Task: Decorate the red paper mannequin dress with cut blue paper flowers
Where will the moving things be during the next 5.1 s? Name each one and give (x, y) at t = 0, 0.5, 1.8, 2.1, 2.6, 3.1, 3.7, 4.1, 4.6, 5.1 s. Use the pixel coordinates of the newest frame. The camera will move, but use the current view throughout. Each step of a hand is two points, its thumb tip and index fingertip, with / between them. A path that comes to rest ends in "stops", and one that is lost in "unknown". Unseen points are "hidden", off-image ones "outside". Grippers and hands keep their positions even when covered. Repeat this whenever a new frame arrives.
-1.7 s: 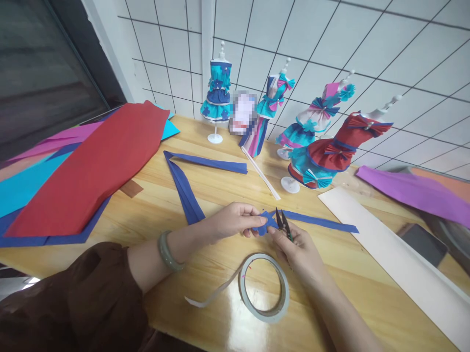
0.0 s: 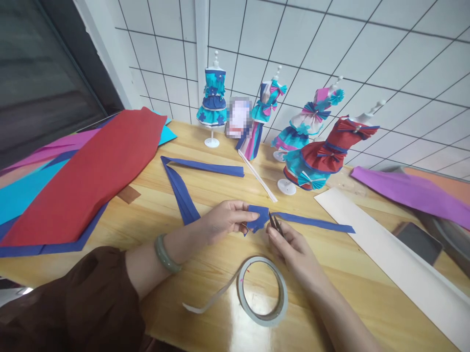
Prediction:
small blue paper cutout: (257, 218) (258, 215) (262, 221) (261, 221) (261, 221) (262, 225) stops
black thread snips: (276, 227) (274, 236) (274, 240) stops
left hand: (261, 217)/(262, 218) (260, 217)/(263, 220) (265, 222)/(263, 210) (264, 222)/(264, 208) (265, 223)/(264, 208) (266, 229)/(267, 212) stops
right hand: (269, 228)/(266, 234) (277, 224)/(261, 236) (274, 225)/(276, 254) (272, 226)/(265, 243) (274, 225)/(266, 244) (274, 224)/(274, 252) stops

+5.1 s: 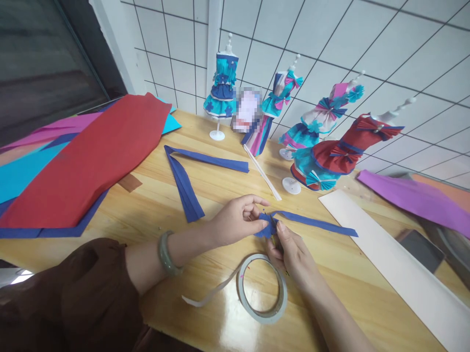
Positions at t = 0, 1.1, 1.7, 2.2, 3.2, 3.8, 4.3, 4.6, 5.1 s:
right hand: (278, 222)/(279, 253) (277, 221)/(278, 250) (277, 220)/(271, 244) (276, 221)/(263, 241) (276, 221)/(261, 242) (276, 221)/(261, 242) (276, 221)/(270, 243) (277, 221)/(278, 246) (278, 221)/(280, 249)

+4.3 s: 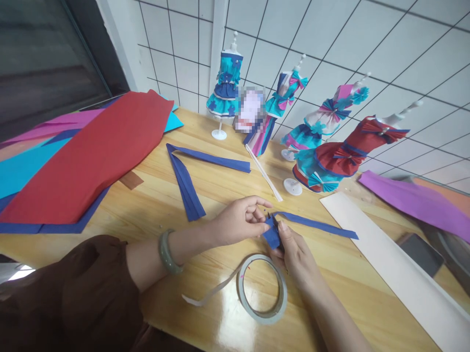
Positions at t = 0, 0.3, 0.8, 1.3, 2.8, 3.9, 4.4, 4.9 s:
small blue paper cutout: (272, 233) (271, 233) (270, 233) (269, 232) (264, 228) (260, 223) stops
left hand: (271, 229)/(274, 210) (271, 228)/(273, 210) (271, 228)/(274, 209) (270, 227)/(273, 207) (267, 224)/(271, 199) (266, 219)/(268, 195) stops
right hand: (278, 222)/(271, 244) (279, 222)/(279, 247) (279, 222)/(281, 250) (279, 223)/(281, 252) (278, 223)/(282, 251) (275, 225)/(271, 243) stops

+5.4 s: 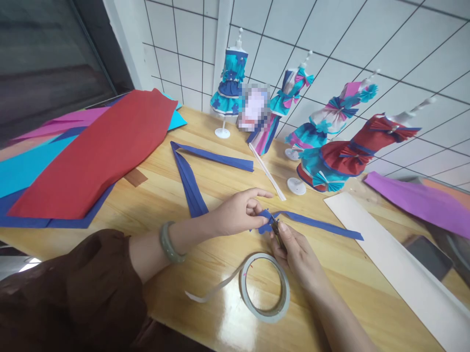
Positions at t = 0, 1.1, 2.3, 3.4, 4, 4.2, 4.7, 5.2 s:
right hand: (279, 223)/(275, 243) (277, 222)/(282, 249) (276, 222)/(275, 245) (276, 223)/(272, 242) stops

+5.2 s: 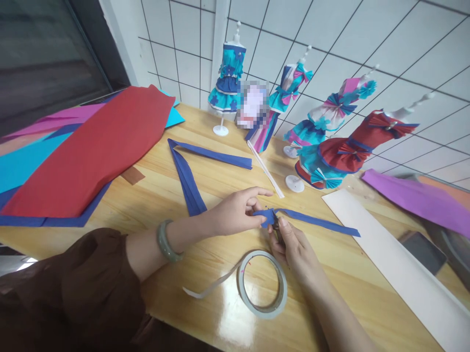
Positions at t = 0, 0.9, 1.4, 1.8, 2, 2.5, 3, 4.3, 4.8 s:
left hand: (266, 222)/(275, 196) (264, 219)/(273, 197) (264, 216)/(272, 193) (265, 213)/(271, 191) (265, 214)/(270, 191) (265, 211)/(270, 190) (271, 215)/(270, 191) (268, 218)/(271, 195) (267, 218)/(271, 194)

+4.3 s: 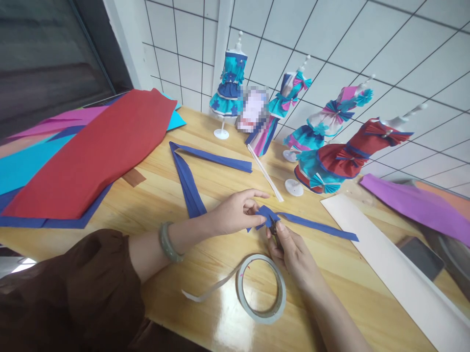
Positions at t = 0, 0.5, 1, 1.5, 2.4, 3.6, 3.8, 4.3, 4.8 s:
left hand: (267, 222)/(271, 199) (267, 221)/(271, 198) (265, 218)/(270, 196) (267, 223)/(273, 201) (267, 219)/(270, 197) (266, 218)/(270, 196) (267, 213)/(270, 196) (271, 208)/(271, 197) (269, 224)/(265, 211)

